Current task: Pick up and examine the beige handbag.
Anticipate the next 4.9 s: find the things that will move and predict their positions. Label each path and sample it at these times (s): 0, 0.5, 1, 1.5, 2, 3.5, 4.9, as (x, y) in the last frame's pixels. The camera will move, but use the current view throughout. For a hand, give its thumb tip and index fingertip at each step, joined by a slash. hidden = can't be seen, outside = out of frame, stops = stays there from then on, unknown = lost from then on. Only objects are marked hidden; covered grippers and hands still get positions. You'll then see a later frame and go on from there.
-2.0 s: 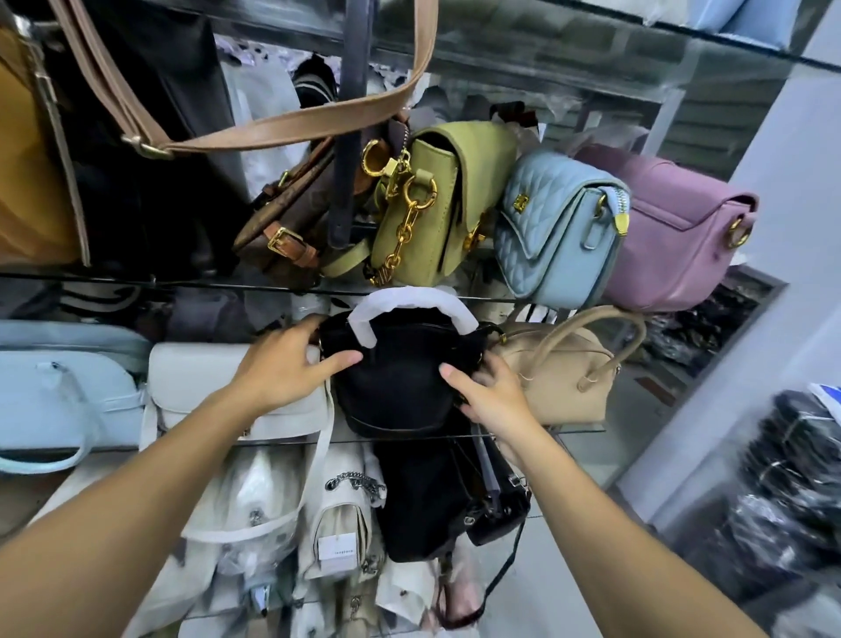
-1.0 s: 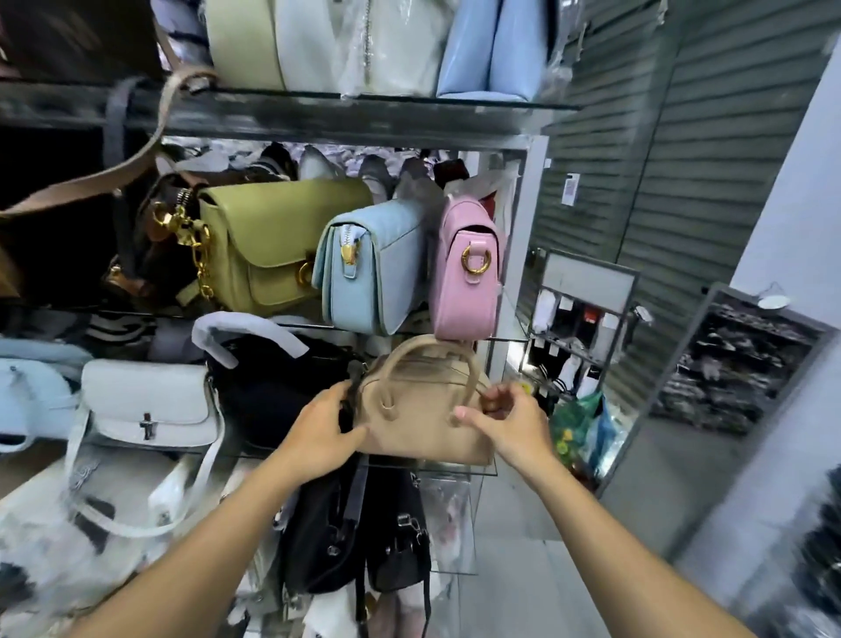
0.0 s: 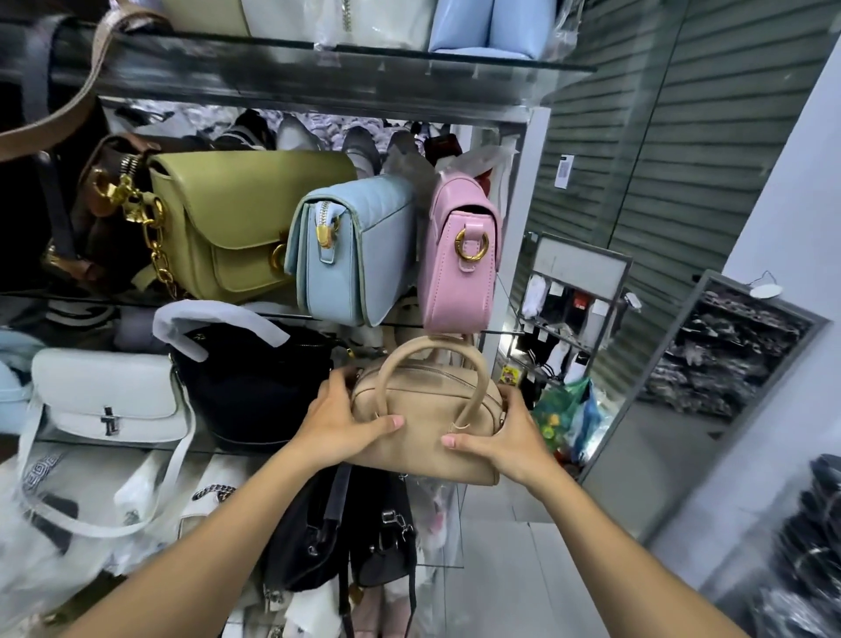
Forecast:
beige handbag with two handles: (428, 424) (489, 482) (504, 499) (149, 516) (53, 498) outside outside
left hand: (407, 422)/(356, 378) (475, 497)/(422, 414) (468, 516)/(429, 443) outside/(6, 375) unknown
right hand: (443, 443)/(484, 391) (517, 514)/(555, 455) (571, 572)/(580, 451) (143, 578)/(305, 404) (276, 395)/(198, 427) outside/(120, 396) (14, 377)/(112, 372)

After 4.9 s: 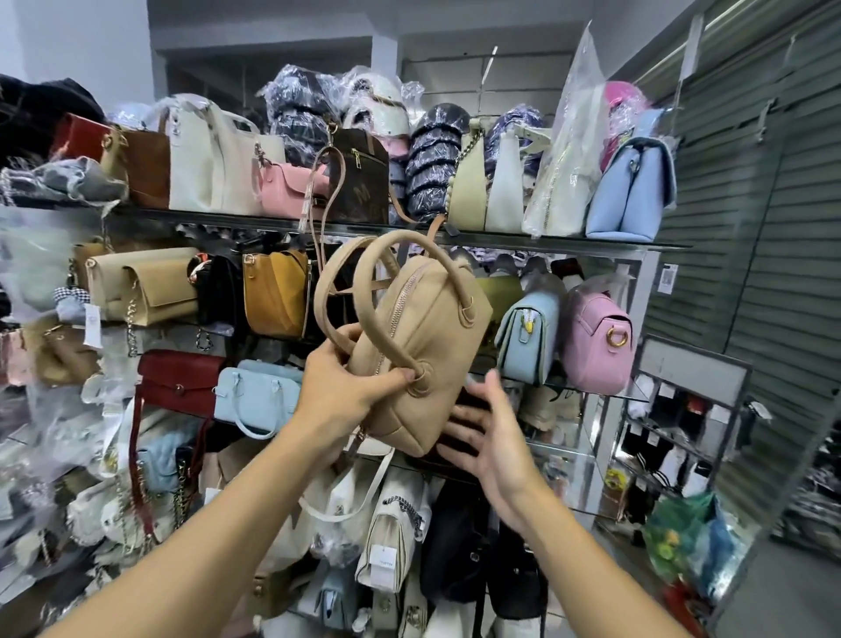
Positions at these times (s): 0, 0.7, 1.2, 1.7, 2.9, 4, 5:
beige handbag with two handles: (420, 353) (434, 405) (433, 385) (435, 396) (410, 394) (429, 410) (399, 415)
left hand: (415, 381)/(382, 342) (389, 453)/(408, 398) (396, 440)/(365, 369) (339, 420)/(345, 429) (311, 401)/(327, 403) (325, 391)/(327, 406) (378, 397)/(378, 415)
right hand: (477, 369)/(458, 381) (502, 353)/(479, 364) (502, 363)/(495, 349) (508, 377)/(522, 383) (466, 418)/(495, 412) (468, 461)/(495, 383) (430, 453)/(474, 389)

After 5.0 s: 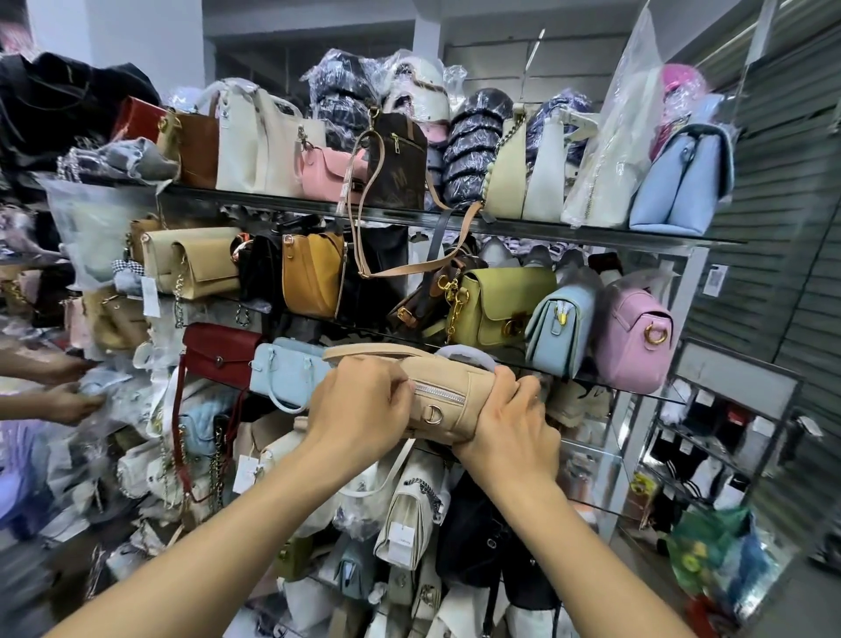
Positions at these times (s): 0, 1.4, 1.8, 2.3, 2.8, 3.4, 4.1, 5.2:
beige handbag with two handles: (427, 396) (431, 368) (433, 353) (444, 358) (452, 378) (453, 377) (459, 364) (459, 344)
left hand: (408, 376)/(407, 393) (435, 398)/(434, 410) (469, 410)/(473, 410) (454, 382)/(447, 394) (420, 345)/(413, 360) (374, 342)/(369, 358) (360, 332)/(352, 345) (350, 296)/(362, 315)
right hand: (455, 436)/(503, 377) (438, 400)/(484, 363) (475, 389)/(501, 361) (460, 407)/(500, 358) (469, 417)/(504, 367) (477, 418)/(504, 364) (485, 410)/(521, 354) (505, 381)/(514, 342)

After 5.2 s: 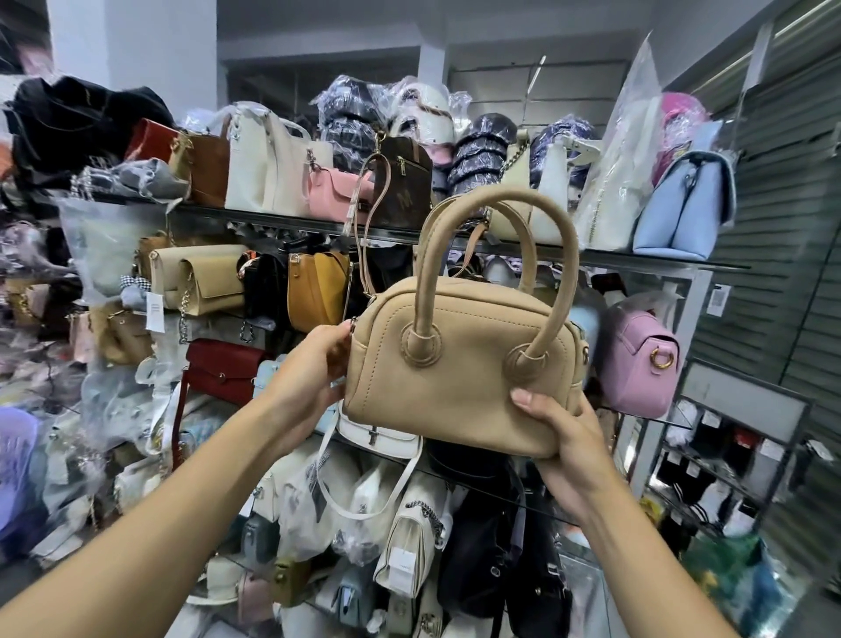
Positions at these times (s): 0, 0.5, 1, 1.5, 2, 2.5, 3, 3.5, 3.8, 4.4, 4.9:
beige handbag with two handles: (465, 368) (450, 364) (474, 380) (452, 369) (417, 365) (407, 365) (416, 364) (434, 358) (435, 359) (446, 334) (438, 347)
left hand: (356, 318)/(368, 338) (306, 290)/(380, 299) (354, 326)/(407, 315) (318, 311)/(394, 313) (306, 308)/(367, 319) (307, 311)/(361, 333) (319, 307)/(361, 350) (285, 273)/(395, 337) (283, 264)/(405, 337) (386, 286)/(378, 281) (317, 274)/(413, 277)
right hand: (512, 407)/(520, 367) (556, 350)/(509, 345) (570, 361)/(521, 354) (559, 344)/(507, 341) (536, 329)/(493, 325) (512, 319)/(491, 338) (513, 299)/(483, 337) (528, 311)/(493, 323) (527, 322)/(494, 340) (520, 290)/(501, 328) (504, 305)/(458, 312)

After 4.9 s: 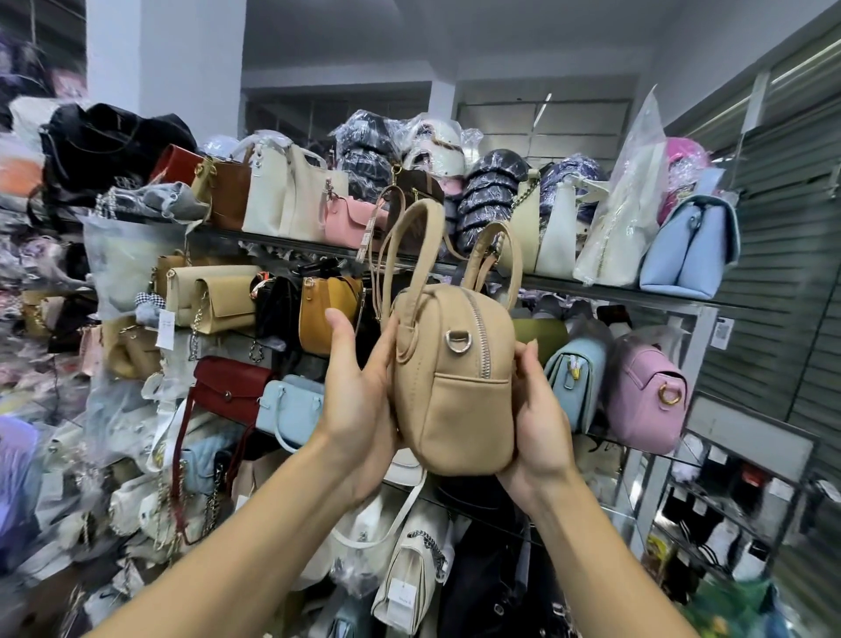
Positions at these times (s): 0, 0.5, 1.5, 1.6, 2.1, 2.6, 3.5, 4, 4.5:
beige handbag with two handles: (453, 378) (452, 374) (412, 396) (411, 395) (413, 393) (432, 393) (444, 394) (404, 381) (431, 348)
left hand: (342, 305)/(430, 309) (330, 299)/(421, 311) (323, 325)/(413, 356) (323, 323)/(415, 356) (329, 325)/(437, 368) (352, 323)/(473, 389) (452, 335)/(483, 388) (395, 374)/(414, 371) (386, 310)/(402, 327)
right hand: (518, 339)/(473, 344) (495, 359)/(458, 353) (457, 363)/(445, 358) (453, 365)/(447, 362) (449, 356)/(443, 360) (455, 330)/(450, 351) (479, 362)/(469, 350) (503, 356)/(493, 352) (528, 325)/(477, 337)

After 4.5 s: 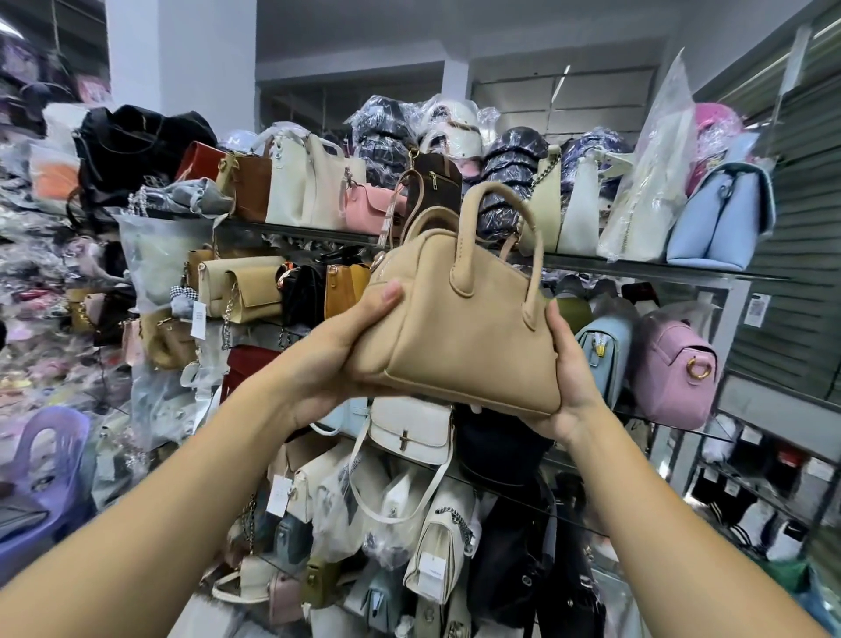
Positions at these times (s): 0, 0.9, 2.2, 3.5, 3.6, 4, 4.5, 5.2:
beige handbag with two handles: (457, 326) (477, 298) (436, 325) (397, 341) (399, 344) (425, 335) (453, 330) (455, 341)
left hand: (414, 289)/(428, 306) (390, 209)/(429, 221) (319, 250)/(382, 259) (343, 310)/(378, 327) (348, 317)/(380, 335) (317, 285)/(366, 311) (356, 246)/(395, 288) (352, 280)/(391, 311)
right hand: (552, 302)/(501, 315) (594, 266)/(556, 292) (556, 270)/(494, 267) (461, 255)/(450, 291) (469, 244)/(446, 291) (515, 252)/(487, 299) (557, 291)/(509, 309) (556, 295)/(507, 313)

